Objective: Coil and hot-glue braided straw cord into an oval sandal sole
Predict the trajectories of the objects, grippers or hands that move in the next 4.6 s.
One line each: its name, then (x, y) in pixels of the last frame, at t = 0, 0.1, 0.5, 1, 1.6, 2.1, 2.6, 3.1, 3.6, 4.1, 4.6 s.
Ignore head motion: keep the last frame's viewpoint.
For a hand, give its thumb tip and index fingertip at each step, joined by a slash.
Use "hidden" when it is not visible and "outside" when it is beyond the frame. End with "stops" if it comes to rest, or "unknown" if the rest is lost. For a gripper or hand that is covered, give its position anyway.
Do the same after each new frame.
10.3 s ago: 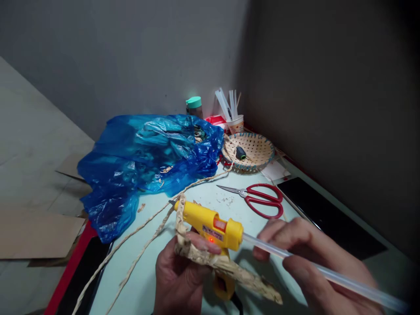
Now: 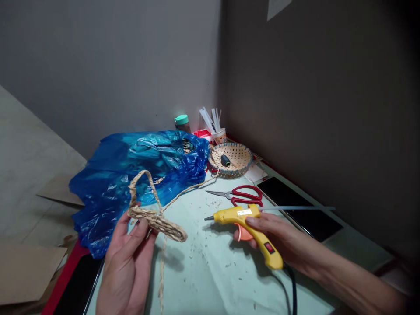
coiled straw sole with trailing cord: (157, 222) (156, 223) (165, 225) (200, 257) (199, 256) (203, 255) (208, 253) (215, 256) (211, 251) (211, 250) (210, 247)
yellow hot glue gun: (246, 222) (241, 221) (225, 214) (210, 212) stops
long translucent glue stick: (297, 208) (299, 201) (269, 191) (270, 196) (270, 201) stops
left hand: (149, 216)/(140, 203) (145, 217)/(136, 204) (154, 217)/(147, 202) (185, 229)/(181, 215) (192, 230)/(185, 212) (198, 232)/(190, 215) (201, 233)/(193, 214) (203, 233)/(195, 223) (200, 231)/(191, 222) (200, 232)/(190, 223) (199, 230)/(185, 220)
right hand: (243, 218)/(237, 229) (236, 219)/(230, 226) (219, 208)/(220, 220) (232, 200)/(223, 193) (211, 215)/(200, 216) (210, 227)/(210, 246) (219, 240)/(217, 255) (222, 232)/(211, 239) (227, 234)/(218, 243) (227, 239)/(228, 254) (221, 234)/(216, 245)

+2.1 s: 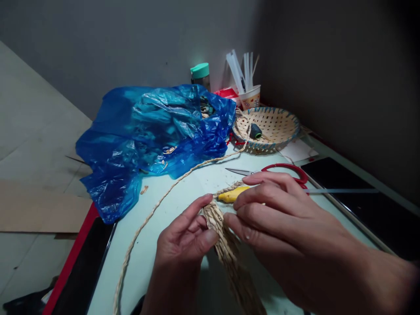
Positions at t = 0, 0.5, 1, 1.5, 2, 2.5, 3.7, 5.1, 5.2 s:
coiled straw sole with trailing cord: (230, 258) (238, 257) (249, 263) (242, 254) (242, 253) (240, 249) (233, 244) (234, 237) (235, 237)
left hand: (221, 224)/(209, 197) (225, 225)/(214, 198) (230, 227)/(217, 210) (225, 224)/(211, 208) (224, 224)/(210, 208) (223, 222)/(203, 204) (219, 225)/(203, 214) (218, 238)/(225, 222) (218, 239)/(225, 222)
right hand: (243, 222)/(240, 247) (257, 243)/(251, 263) (260, 230)/(240, 237) (268, 234)/(252, 245) (265, 240)/(272, 266) (259, 233)/(249, 247) (259, 241)/(238, 245) (253, 247)/(231, 233) (253, 250)/(232, 234)

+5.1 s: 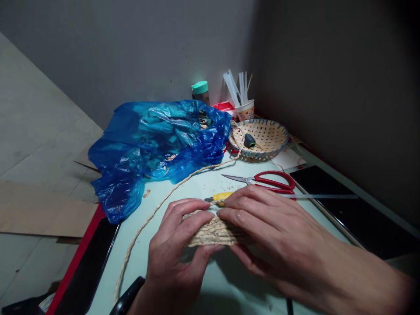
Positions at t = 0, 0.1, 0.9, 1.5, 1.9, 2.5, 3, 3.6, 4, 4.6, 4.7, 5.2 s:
left hand: (209, 235)/(215, 219) (209, 235)/(215, 220) (211, 233)/(206, 211) (210, 233)/(212, 223) (210, 235)/(211, 225) (211, 237)/(212, 227) (210, 238)/(211, 228) (211, 238)/(213, 229) (211, 238)/(214, 228) (212, 237)/(214, 229) (212, 237)/(213, 230) (215, 238)/(211, 212)
right hand: (235, 240)/(219, 228) (235, 242)/(219, 229) (237, 232)/(227, 226) (236, 236)/(224, 227) (237, 235)/(221, 224) (239, 239)/(222, 226) (238, 239)/(221, 227) (239, 239)/(227, 233) (237, 239)/(224, 231) (240, 242)/(223, 232) (240, 242)/(223, 232) (239, 233)/(222, 220)

